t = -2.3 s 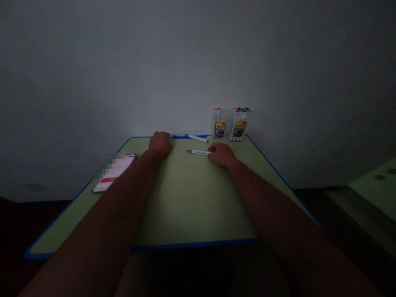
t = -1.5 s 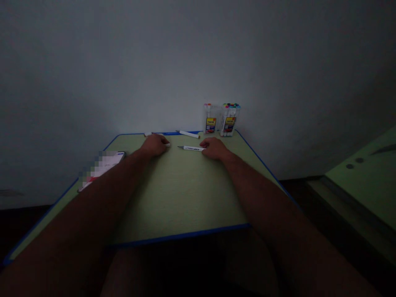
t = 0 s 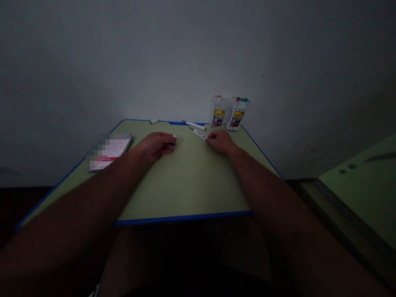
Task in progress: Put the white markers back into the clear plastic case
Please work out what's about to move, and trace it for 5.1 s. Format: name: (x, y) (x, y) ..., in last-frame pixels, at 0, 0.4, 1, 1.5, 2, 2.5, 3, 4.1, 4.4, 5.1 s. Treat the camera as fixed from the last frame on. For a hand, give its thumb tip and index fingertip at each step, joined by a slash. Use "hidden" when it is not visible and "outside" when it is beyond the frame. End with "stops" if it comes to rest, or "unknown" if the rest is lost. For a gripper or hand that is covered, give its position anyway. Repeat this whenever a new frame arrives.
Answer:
white marker with blue end: (201, 135) (202, 136) (204, 138) (205, 136) (206, 136) (205, 141) (205, 143) (205, 140) (204, 139) (198, 142)

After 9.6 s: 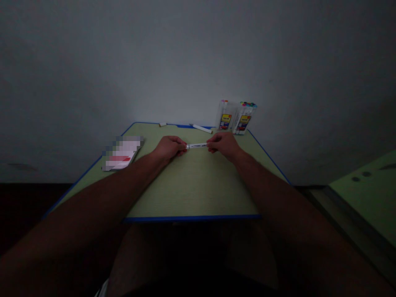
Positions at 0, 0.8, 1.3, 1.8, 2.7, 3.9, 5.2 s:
white marker with blue end: (199, 145) (200, 141) (199, 140) (202, 140) (198, 138) (242, 91) (231, 107)
left hand: (186, 147)/(186, 146) (186, 146)/(186, 144) (185, 146)/(185, 143) (189, 146)/(189, 138) (184, 143)/(185, 138) (192, 152)/(189, 143) (191, 152)/(189, 144)
right hand: (204, 145)/(208, 144) (204, 143)/(205, 138) (202, 144)/(203, 137) (211, 141)/(211, 138) (211, 139)/(215, 134) (260, 82)/(265, 77) (234, 102)/(233, 102)

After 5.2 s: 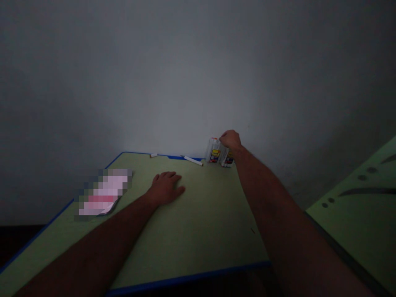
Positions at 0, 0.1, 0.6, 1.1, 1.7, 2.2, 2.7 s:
left hand: (183, 187)/(180, 177) (183, 187)/(181, 177) (183, 187)/(181, 177) (183, 188)/(181, 178) (184, 187)/(181, 178) (183, 185)/(178, 177) (178, 181)/(172, 175)

